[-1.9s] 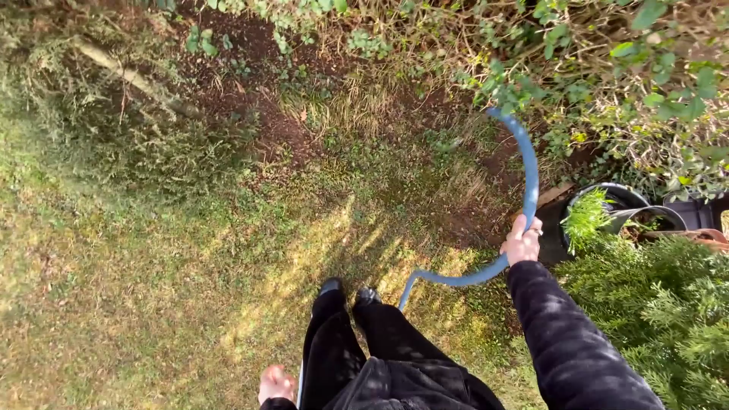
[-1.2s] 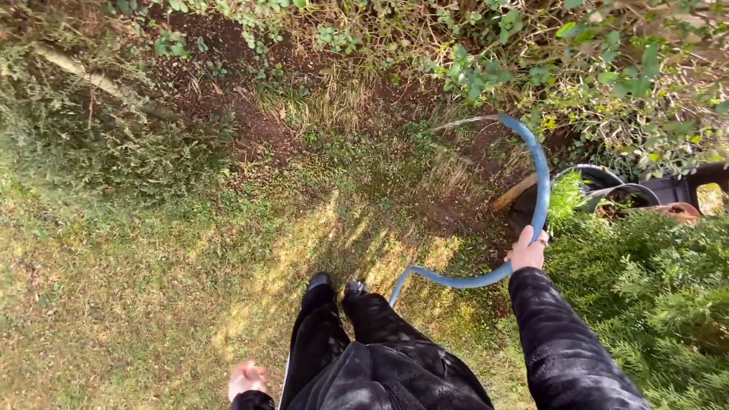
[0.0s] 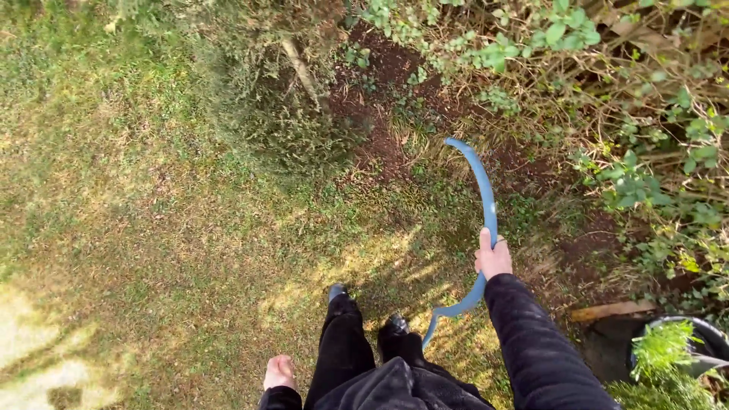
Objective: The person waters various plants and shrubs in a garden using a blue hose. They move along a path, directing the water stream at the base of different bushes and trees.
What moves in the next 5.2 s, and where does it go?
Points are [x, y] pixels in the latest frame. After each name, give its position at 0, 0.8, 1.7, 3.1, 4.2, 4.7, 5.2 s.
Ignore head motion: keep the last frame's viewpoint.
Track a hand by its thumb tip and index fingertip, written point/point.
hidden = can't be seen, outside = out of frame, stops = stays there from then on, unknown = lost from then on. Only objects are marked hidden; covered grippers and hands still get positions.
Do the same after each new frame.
blue garden hose: [483, 279] [406, 225] [363, 217] [394, 179] [395, 176] [398, 172] [399, 170]
left hand: [284, 357]/[289, 358] [244, 303]/[249, 311] [241, 326]/[247, 331] [298, 344]/[307, 351] unknown
right hand: [485, 229]/[485, 246] [406, 179]/[403, 189] [363, 176]/[361, 182] [385, 150]/[381, 156] [388, 147]/[384, 151] [391, 142]/[386, 147] [391, 140]/[385, 145]

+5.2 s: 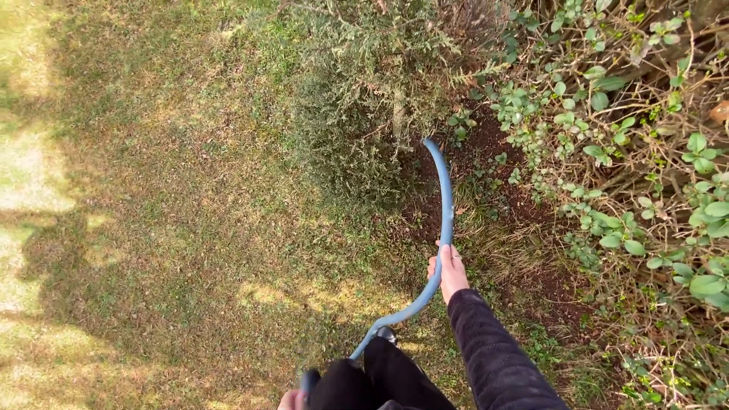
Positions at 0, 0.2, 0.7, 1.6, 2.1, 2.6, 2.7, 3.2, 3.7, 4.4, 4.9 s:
blue garden hose: [436, 277] [435, 280] [442, 297] [479, 310] [462, 274] [460, 274] [460, 274] [464, 279] [472, 296] [472, 306] [474, 321]
left hand: [316, 378]/[318, 388] [365, 354]/[352, 336] [396, 349]/[390, 322] [373, 350]/[372, 343] [363, 324]/[360, 311] [363, 327]/[360, 315] [364, 328]/[360, 314] [362, 330]/[361, 318] [366, 337]/[364, 325] [364, 341]/[364, 328] [362, 347]/[362, 333]
right hand: [446, 244]/[436, 241] [451, 238]/[439, 239] [468, 241]/[453, 242] [518, 250]/[497, 245] [499, 206]/[485, 215] [493, 208]/[480, 218] [493, 208]/[480, 217] [497, 214]/[485, 222] [516, 234]/[501, 241] [519, 247]/[504, 254] [526, 267]/[516, 273]

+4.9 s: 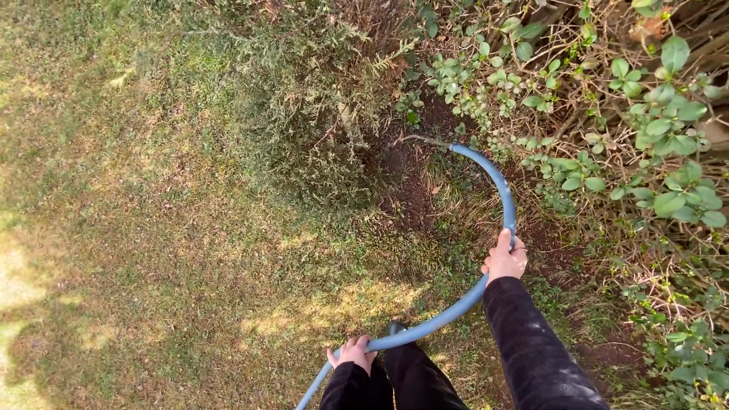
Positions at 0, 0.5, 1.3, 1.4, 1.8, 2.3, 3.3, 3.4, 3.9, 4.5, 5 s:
blue garden hose: [473, 296] [460, 297] [456, 303] [458, 306] [456, 310] [462, 328] [423, 329] [417, 323] [397, 308] [394, 312] [388, 314]
left hand: [374, 353]/[371, 339] [368, 359]/[365, 347] [359, 364]/[357, 348] [359, 365]/[357, 348] [358, 365]/[357, 351] [356, 369]/[358, 356] [332, 382]/[333, 368] [328, 377]/[330, 363] [319, 362]/[322, 349] [315, 367]/[319, 353] [312, 370]/[315, 354]
right hand: [506, 230]/[499, 238] [484, 223]/[475, 232] [483, 236]/[473, 239] [488, 241]/[478, 243] [489, 244]/[480, 249] [505, 269]/[495, 270] [444, 260]/[436, 265] [436, 253]/[428, 259] [416, 239]/[409, 243] [414, 242]/[408, 247] [405, 244]/[399, 248]

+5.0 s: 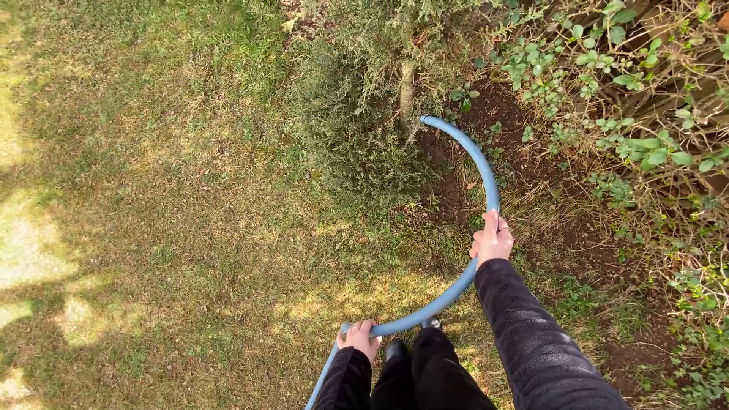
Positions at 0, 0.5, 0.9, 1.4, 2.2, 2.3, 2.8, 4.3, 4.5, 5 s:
blue garden hose: [462, 282] [457, 282] [457, 284] [459, 286] [477, 301] [482, 305] [513, 336] outside outside outside
left hand: [375, 340]/[376, 326] [371, 342]/[373, 327] [375, 343]/[374, 329] [376, 343]/[374, 329] [385, 350]/[383, 339] [387, 352]/[385, 340] [401, 362]/[401, 349] outside outside outside
right hand: [494, 210]/[483, 216] [485, 209]/[475, 216] [486, 213]/[476, 217] [487, 214]/[477, 219] [512, 235]/[505, 240] [518, 240]/[512, 243] [568, 281]/[559, 287] outside outside [658, 401]/[634, 395]

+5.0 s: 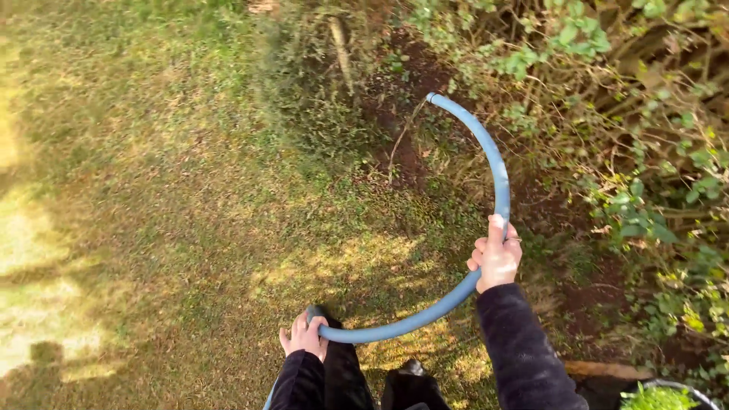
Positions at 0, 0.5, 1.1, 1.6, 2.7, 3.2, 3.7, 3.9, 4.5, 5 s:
blue garden hose: [462, 290] [353, 226] [272, 189] [228, 147] [147, 39] outside outside outside outside outside
left hand: [324, 338]/[325, 326] [254, 304]/[256, 296] [198, 280]/[202, 270] [166, 248]/[168, 241] [82, 120]/[82, 121] [63, 29]/[68, 30] outside outside outside outside
right hand: [497, 217]/[487, 222] [352, 140]/[350, 142] [255, 92]/[259, 99] [201, 51]/[205, 59] outside outside outside outside outside outside

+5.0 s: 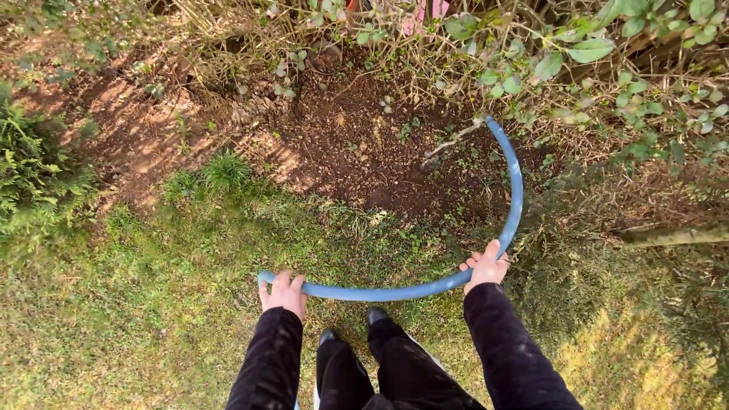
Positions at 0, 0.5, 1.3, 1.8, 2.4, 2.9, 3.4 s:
blue garden hose: [442, 285] [402, 288] [389, 217] [394, 183] [405, 194] [416, 207] [421, 220]
left hand: [302, 293]/[302, 279] [288, 296]/[285, 281] [339, 233]/[340, 222] [364, 201]/[358, 195] [371, 205]/[367, 199] [381, 217]/[377, 210] [390, 225]/[386, 219]
right hand: [496, 243]/[490, 248] [452, 246]/[448, 254] [413, 194]/[415, 195] [412, 158]/[418, 155] [427, 175]/[439, 174] [441, 189]/[450, 187] [450, 203]/[455, 203]

